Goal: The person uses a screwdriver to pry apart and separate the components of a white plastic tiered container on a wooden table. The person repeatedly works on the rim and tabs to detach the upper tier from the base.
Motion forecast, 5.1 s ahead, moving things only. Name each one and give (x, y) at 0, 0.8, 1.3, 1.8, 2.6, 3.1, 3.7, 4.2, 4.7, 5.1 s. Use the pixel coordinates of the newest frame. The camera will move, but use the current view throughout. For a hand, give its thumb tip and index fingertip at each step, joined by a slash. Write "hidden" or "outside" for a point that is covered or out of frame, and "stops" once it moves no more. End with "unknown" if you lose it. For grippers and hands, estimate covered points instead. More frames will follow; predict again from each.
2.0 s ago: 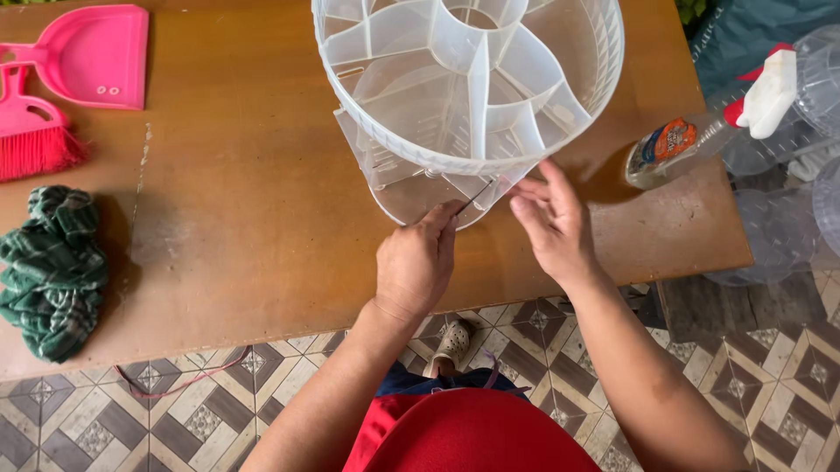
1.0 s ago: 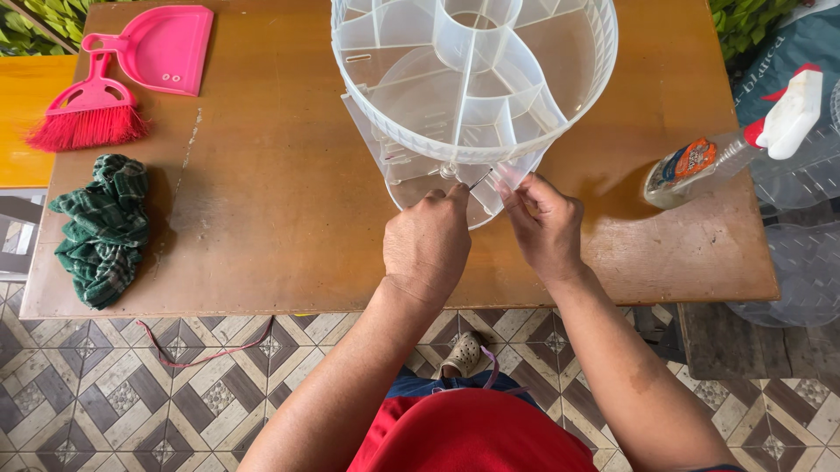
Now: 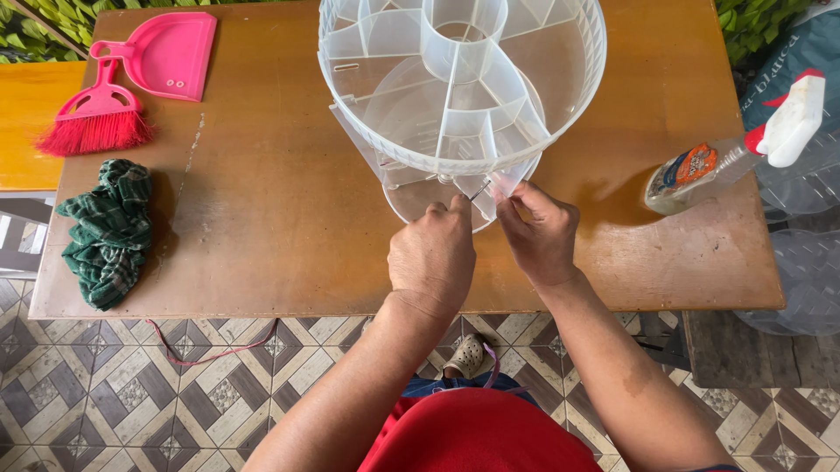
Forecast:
translucent white tiered organizer: (459, 100) (459, 104) (448, 96) (448, 96) (439, 58) (433, 50) (430, 53) (429, 53) (432, 57) (441, 74)
yellow and black screwdriver: (470, 198) (441, 204) (472, 216) (481, 253) (495, 288) (496, 252) (497, 255) (494, 256) (464, 243) (440, 233)
left hand: (452, 234)/(452, 217) (443, 212)/(444, 201) (471, 220)/(477, 222) (479, 241)/(496, 231) (533, 158)/(552, 145) (524, 150)/(548, 141) (511, 185)/(531, 166) (497, 181)/(521, 163) (492, 184)/(519, 164) (525, 211)/(527, 205)
right hand: (498, 191)/(498, 175) (502, 192)/(501, 179) (512, 194)/(526, 170) (495, 227)/(494, 221) (508, 240)/(499, 238) (498, 198)/(491, 213) (500, 202)/(497, 221) (491, 194)/(497, 191) (532, 214)/(533, 217) (519, 237)/(520, 242)

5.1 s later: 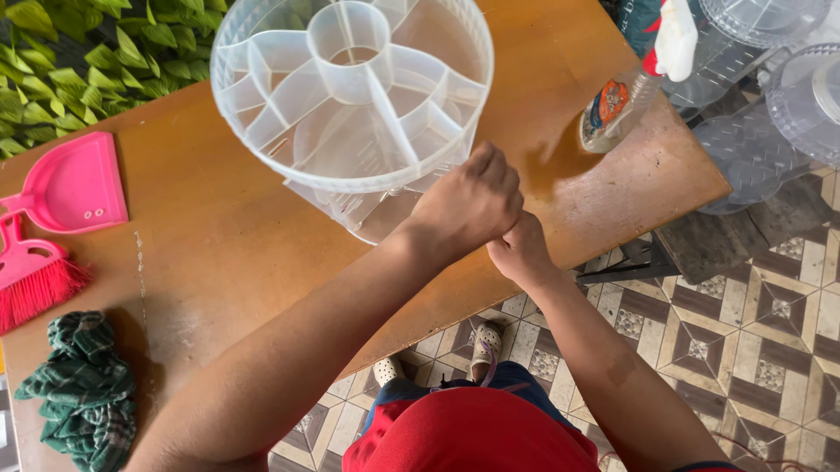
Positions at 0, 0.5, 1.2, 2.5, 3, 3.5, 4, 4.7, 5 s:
translucent white tiered organizer: (354, 108) (354, 108) (354, 108) (354, 108) (381, 110) (379, 107) (379, 107) (406, 89) (390, 98)
yellow and black screwdriver: (417, 250) (385, 250) (257, 255) (271, 255) (271, 255) (268, 256) (286, 251) stops
left hand: (487, 200)/(487, 195) (381, 256)/(381, 242) (108, 223)/(111, 221) (321, 223)/(293, 193) (338, 215)/(319, 195) (250, 258)/(234, 238) (301, 262)/(292, 247) (437, 236)/(441, 223) (463, 215)/(437, 203)
right hand: (487, 224)/(491, 228) (382, 253)/(365, 230) (254, 258)/(236, 237) (474, 195)/(469, 182) (382, 269)/(373, 262) (284, 295)/(265, 268) (464, 196)/(459, 199) (483, 110)/(477, 114) (476, 112)/(468, 112)

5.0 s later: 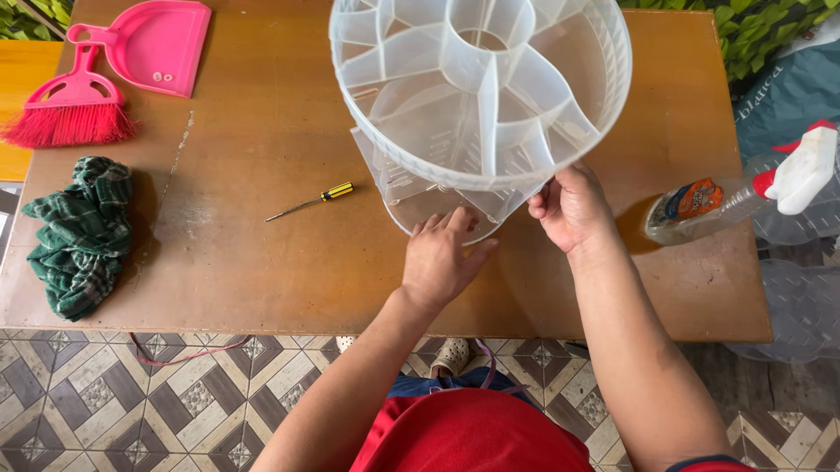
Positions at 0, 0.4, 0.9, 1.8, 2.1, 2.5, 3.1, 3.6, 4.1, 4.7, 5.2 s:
translucent white tiered organizer: (475, 108) (450, 107) (444, 106) (422, 104) (422, 104) (422, 104) (415, 108) (489, 116) (461, 110) (471, 116) (485, 123)
yellow and black screwdriver: (312, 201) (312, 201) (312, 201) (312, 201) (312, 201) (333, 215) (438, 234) (529, 223) (509, 244) (459, 245) (473, 249)
clear plastic shelf tray: (505, 197) (506, 189) (494, 184) (539, 121) (528, 111) hidden hidden hidden hidden hidden hidden
left hand: (489, 246)/(470, 223) (504, 221)/(475, 183) (483, 224)/(459, 192) (422, 215)/(400, 188) (318, 211)/(300, 179) (304, 217)/(302, 212) (343, 163)/(347, 147) (400, 221)/(402, 208) (378, 182)/(395, 190) (394, 188)/(400, 190) (349, 133)/(357, 128)
right hand: (550, 156)/(541, 151) (523, 164)/(514, 145) (505, 182)/(510, 154) (548, 150)/(570, 124) (557, 173)/(571, 150) (364, 253)/(354, 241) (422, 237)/(421, 231) (505, 203)/(507, 193) (485, 238)/(485, 225) (406, 229)/(449, 196) (429, 230)/(459, 193)

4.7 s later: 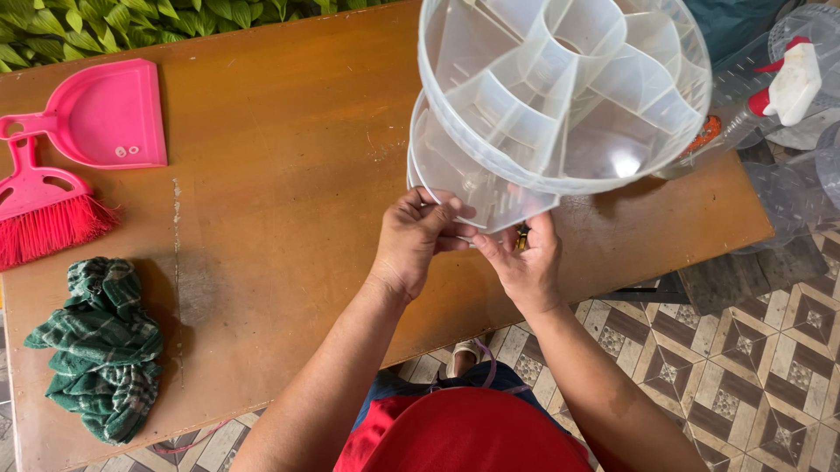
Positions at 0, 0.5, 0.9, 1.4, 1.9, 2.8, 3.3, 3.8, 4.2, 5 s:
translucent white tiered organizer: (549, 111) (552, 114) (561, 93) (526, 73) (521, 77) (537, 80) (536, 89) (540, 90) (536, 90) (528, 89)
yellow and black screwdriver: (521, 237) (533, 237) (572, 201) (568, 152) (533, 161) (455, 181) (472, 161) (480, 171) (487, 169) (446, 208)
left hand: (453, 199)/(452, 200) (391, 155)/(387, 147) (425, 142)/(421, 105) (481, 194)/(445, 155) (483, 212)/(475, 173) (448, 190)/(453, 181) (444, 177)/(448, 174) (450, 184)/(451, 182) (452, 189)/(452, 186) (474, 202)/(482, 155)
right hand: (478, 237)/(508, 192) (497, 231)/(518, 187) (546, 201)/(551, 159) (571, 121)/(559, 98) (591, 93)/(581, 80) (522, 216)/(539, 199) (489, 183)/(508, 155) (492, 190)/(502, 173) (493, 194)/(500, 183) (492, 187)/(495, 186)

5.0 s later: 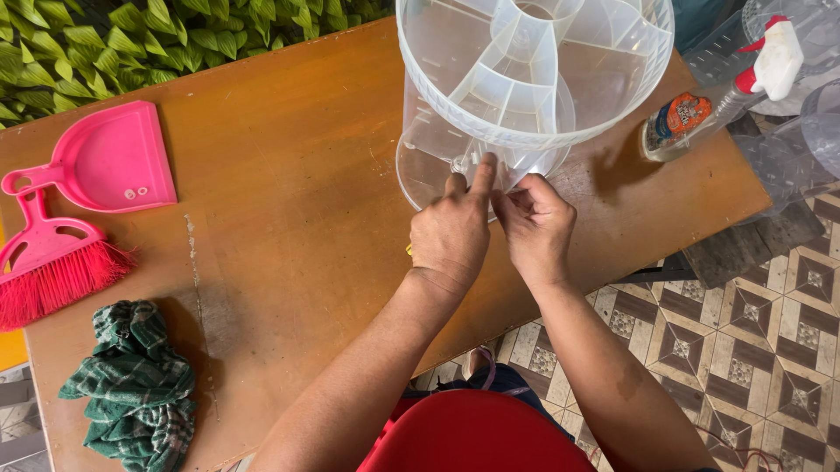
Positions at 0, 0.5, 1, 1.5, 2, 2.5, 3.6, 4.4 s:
translucent white tiered organizer: (518, 89) (518, 87) (515, 88) (515, 88) (515, 88) (515, 88) (515, 88) (522, 106)
yellow and black screwdriver: (453, 216) (475, 195) (437, 217) (321, 238) (152, 238) (76, 242) (427, 144) (406, 157)
small screw with washer: hidden hidden (449, 196) (326, 212) (164, 213) (125, 181) (122, 192) (122, 192)
left hand: (480, 207)/(483, 161) (470, 209)/(479, 178) (429, 225)/(440, 200) (317, 250)/(318, 221) (144, 254)/(137, 225) (70, 260)/(75, 235) (418, 154)/(438, 133) (421, 159)/(431, 153)
right hand: (496, 191)/(498, 189) (492, 196)/(496, 177) (507, 206)/(534, 167) (345, 232)/(339, 213) (160, 213)/(165, 209) (118, 188)/(120, 180) (472, 201)/(543, 158) (473, 186)/(486, 155)

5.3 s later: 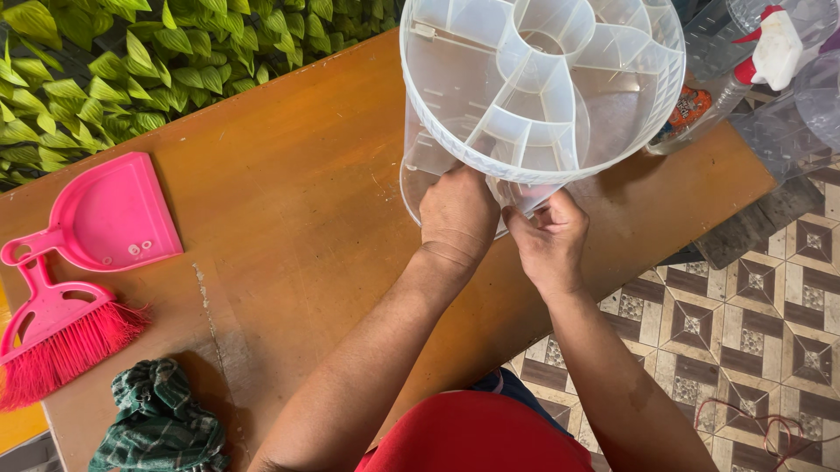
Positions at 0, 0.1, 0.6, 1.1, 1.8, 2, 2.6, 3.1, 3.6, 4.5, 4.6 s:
translucent white tiered organizer: (528, 108) (527, 109) (520, 106) (514, 100) (563, 106) (563, 106) (563, 106) (563, 106) (563, 106) (417, 108) (408, 107)
yellow and black screwdriver: hidden hidden hidden (481, 207) (353, 260) (279, 292) (62, 365) (160, 325) (329, 294) (402, 290) (402, 290)
clear plastic shelf tray: (545, 177) (544, 179) (540, 176) (538, 175) hidden hidden hidden hidden hidden (573, 134) (554, 136)
small screw with washer: hidden hidden hidden hidden (378, 230) (326, 251) (150, 245) hidden hidden hidden hidden
left hand: (480, 193)/(478, 184) (479, 189)/(481, 185) (470, 187)/(478, 170) (476, 211)/(490, 179) (360, 262)/(373, 232) (297, 287)/(311, 255) (107, 352)/(108, 324) (206, 309)/(209, 299) (383, 274)/(379, 253) (498, 215)/(492, 191) (483, 215)/(480, 195)
right hand: (507, 209)/(513, 192) (507, 209)/(515, 193) (505, 210)/(512, 191) (503, 207)/(513, 185) (441, 256)/(440, 241) (339, 250)/(334, 238) (150, 242)/(152, 237) (233, 251)/(224, 245) (615, 201)/(610, 194) (605, 125)/(599, 101) (583, 125)/(575, 104)

